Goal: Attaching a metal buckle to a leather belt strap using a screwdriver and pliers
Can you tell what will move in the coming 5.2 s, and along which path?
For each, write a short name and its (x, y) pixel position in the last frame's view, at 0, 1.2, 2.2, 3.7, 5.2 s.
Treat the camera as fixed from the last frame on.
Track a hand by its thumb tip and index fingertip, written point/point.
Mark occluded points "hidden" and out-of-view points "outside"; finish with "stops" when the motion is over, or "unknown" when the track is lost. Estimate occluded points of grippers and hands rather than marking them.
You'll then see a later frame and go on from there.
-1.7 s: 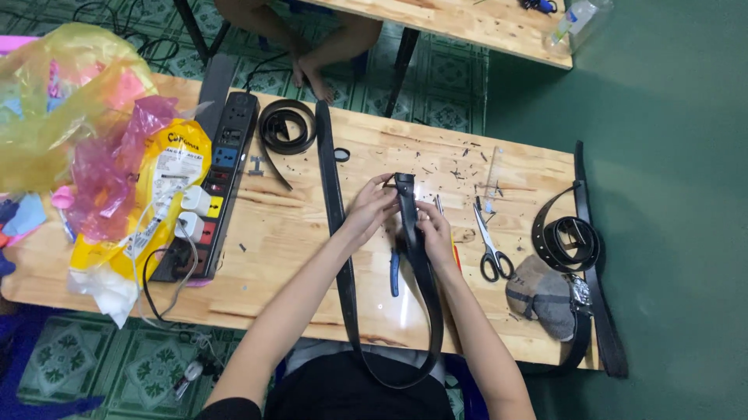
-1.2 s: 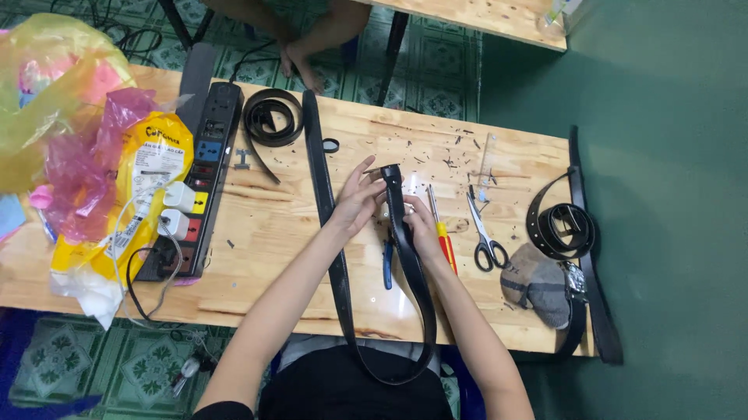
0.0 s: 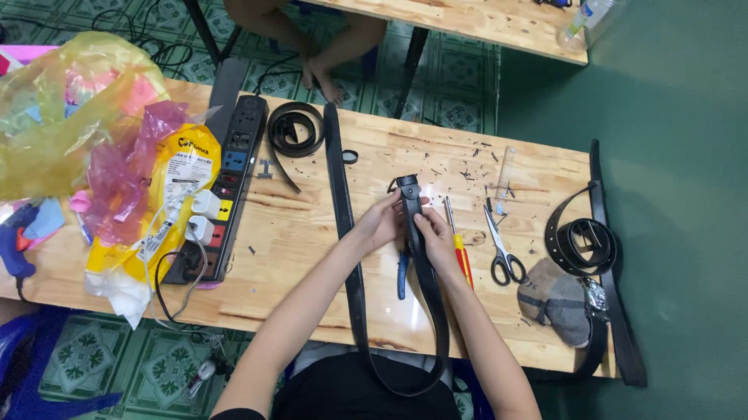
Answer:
long black leather belt with buckle: (425, 278) (415, 286) (410, 277) (405, 285) (405, 288)
red and yellow screwdriver: (459, 247) hidden (459, 262) (435, 255) (455, 257)
left hand: (404, 187)/(418, 192) (410, 198)/(419, 199) (396, 183)/(405, 187) (405, 193)/(404, 194) (413, 203)/(414, 199)
right hand: (420, 214)/(415, 211) (436, 214)/(434, 210) (447, 236)/(455, 232) (422, 229)/(414, 227) (424, 229)/(423, 216)

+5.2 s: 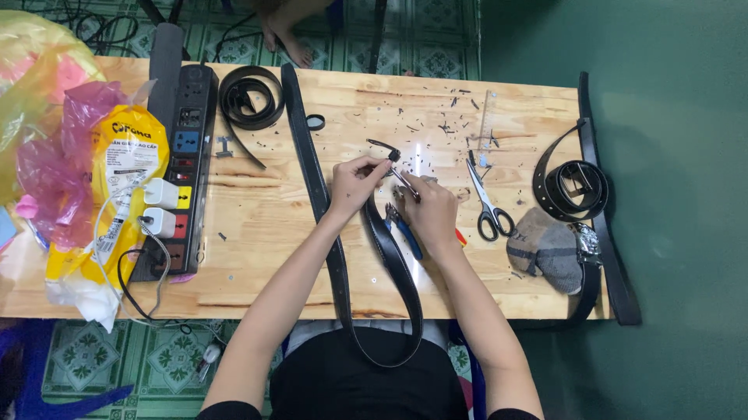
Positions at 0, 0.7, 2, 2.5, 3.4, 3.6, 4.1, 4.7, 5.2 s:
red and yellow screwdriver: (439, 217) (449, 218) (454, 215) (452, 223) (451, 224) (451, 224) (454, 213) stops
left hand: (389, 164)/(390, 160) (391, 167)/(390, 162) (390, 167)/(393, 160) (393, 171)/(397, 164) stops

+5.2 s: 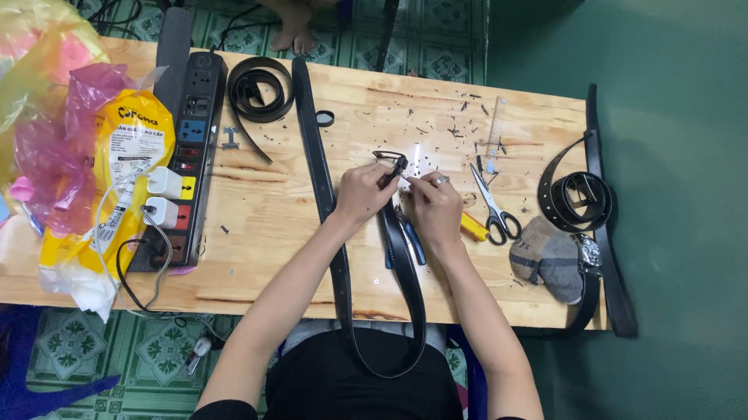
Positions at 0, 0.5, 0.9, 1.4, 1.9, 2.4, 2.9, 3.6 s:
red and yellow screwdriver: (458, 217) (462, 210) (465, 208) (470, 198) (467, 206) (461, 219) stops

